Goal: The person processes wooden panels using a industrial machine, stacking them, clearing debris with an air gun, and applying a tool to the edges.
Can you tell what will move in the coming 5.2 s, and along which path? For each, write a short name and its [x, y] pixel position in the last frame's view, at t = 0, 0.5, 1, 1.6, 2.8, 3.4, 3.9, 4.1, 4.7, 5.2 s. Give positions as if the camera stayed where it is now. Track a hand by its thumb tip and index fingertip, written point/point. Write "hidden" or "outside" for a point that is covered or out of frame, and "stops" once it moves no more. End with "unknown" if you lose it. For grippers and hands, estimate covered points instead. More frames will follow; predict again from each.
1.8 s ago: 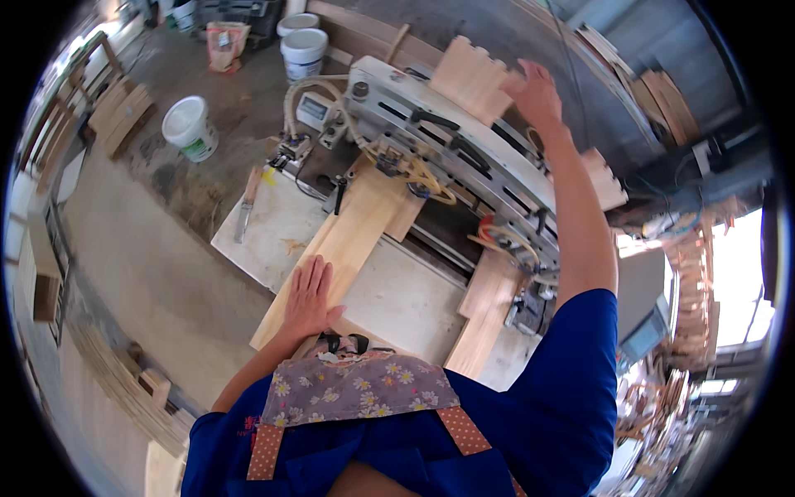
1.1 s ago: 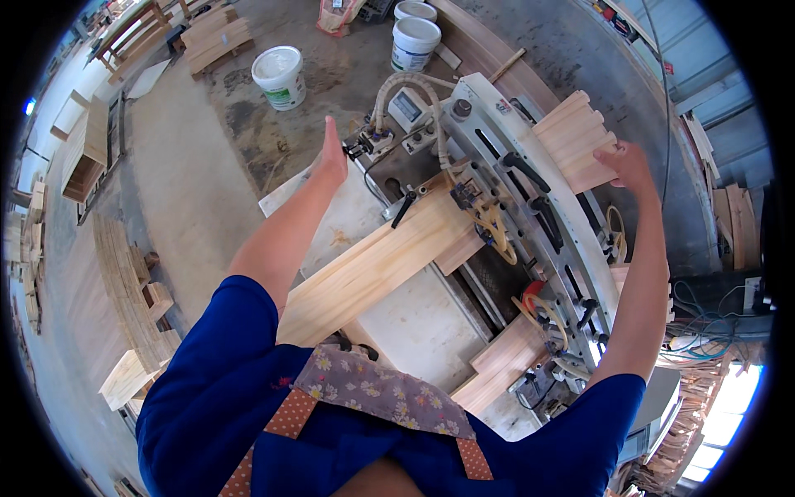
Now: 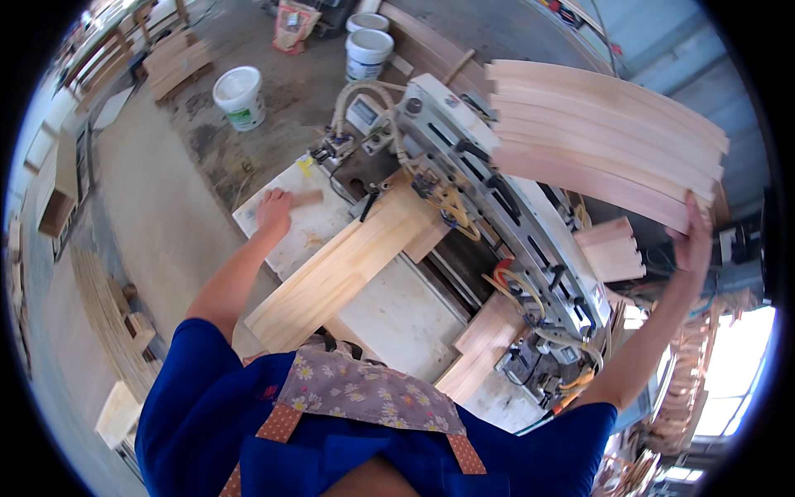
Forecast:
short dovetailed wooden panel: [605, 127] [463, 215] [300, 151] [264, 212] [418, 417] [425, 479] [482, 481] [499, 477] [540, 468] [540, 468]
narrow wooden strip: [590, 181] [459, 273] [503, 152] [496, 148] [532, 214] stops
left hand: [283, 213]/[288, 193] [355, 205]/[358, 196] [194, 228]/[206, 214] [197, 274]/[208, 255] [333, 349]/[355, 316] [375, 463]/[384, 459] [429, 468]/[443, 464] [417, 431]/[423, 427] [353, 299]/[343, 261] [340, 278]/[329, 225]
right hand: [689, 195]/[681, 187] [561, 239]/[555, 236] [563, 200]/[558, 195] [544, 190]/[556, 187] [457, 424]/[471, 383] [449, 466]/[456, 435] [481, 488]/[486, 465] [500, 480]/[502, 464] [514, 462]/[512, 455] [460, 458]/[459, 450]

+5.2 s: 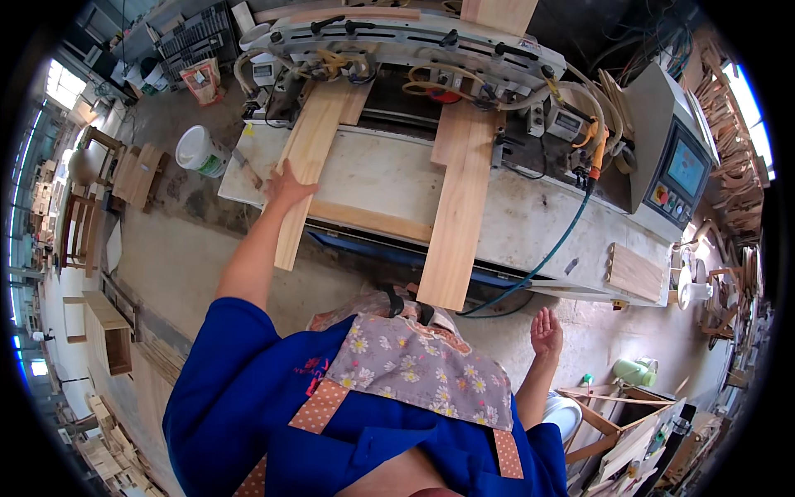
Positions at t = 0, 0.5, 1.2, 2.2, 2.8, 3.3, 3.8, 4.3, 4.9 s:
short dovetailed wooden panel: [504, 12] [504, 12] [504, 12] [504, 12] [504, 12] [519, 0] outside [551, 55] [580, 137]
narrow wooden strip: [470, 10] [470, 10] [470, 10] [470, 10] outside outside outside outside [506, 20]
long wooden board: [306, 168] [292, 260] [295, 214] [397, 189] stops
left hand: [316, 190]/[283, 159] [256, 336]/[272, 314] [213, 219]/[213, 211] [374, 148]/[380, 136] outside outside outside outside outside
right hand: [555, 315]/[550, 309] [569, 283]/[564, 274] [567, 292]/[562, 283] [505, 368]/[508, 363] [573, 213]/[581, 232] [586, 194]/[589, 197] [601, 156]/[584, 154] [559, 93]/[557, 80] [524, 197]/[550, 165]

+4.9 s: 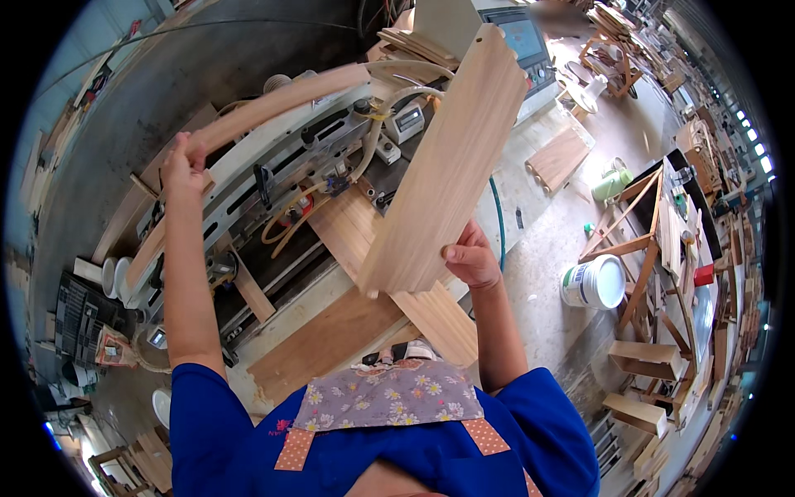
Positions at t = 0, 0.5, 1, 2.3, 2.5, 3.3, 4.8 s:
short dovetailed wooden panel: [445, 168] [473, 195] [540, 182] [548, 159] stops
narrow wooden strip: [280, 102] [304, 111] [302, 111] [183, 238] stops
long wooden board: [416, 298] [416, 298] [416, 298] [444, 296] [455, 298] [341, 325] [376, 292]
wooden-handled chisel: [247, 409] [247, 409] [247, 409] [247, 409] [247, 409] hidden [366, 295]
left hand: [180, 133]/[186, 134] [238, 143]/[224, 139] [240, 149]/[223, 144] [329, 325]/[333, 318] [318, 299]/[339, 298] [239, 385]/[251, 364] [362, 326]/[352, 304]
right hand: [448, 254]/[437, 202] [483, 258]/[477, 222] [541, 201]/[540, 197] [513, 345]/[524, 355] [542, 355]/[557, 360] [433, 281]/[425, 276] [376, 321]/[366, 317]

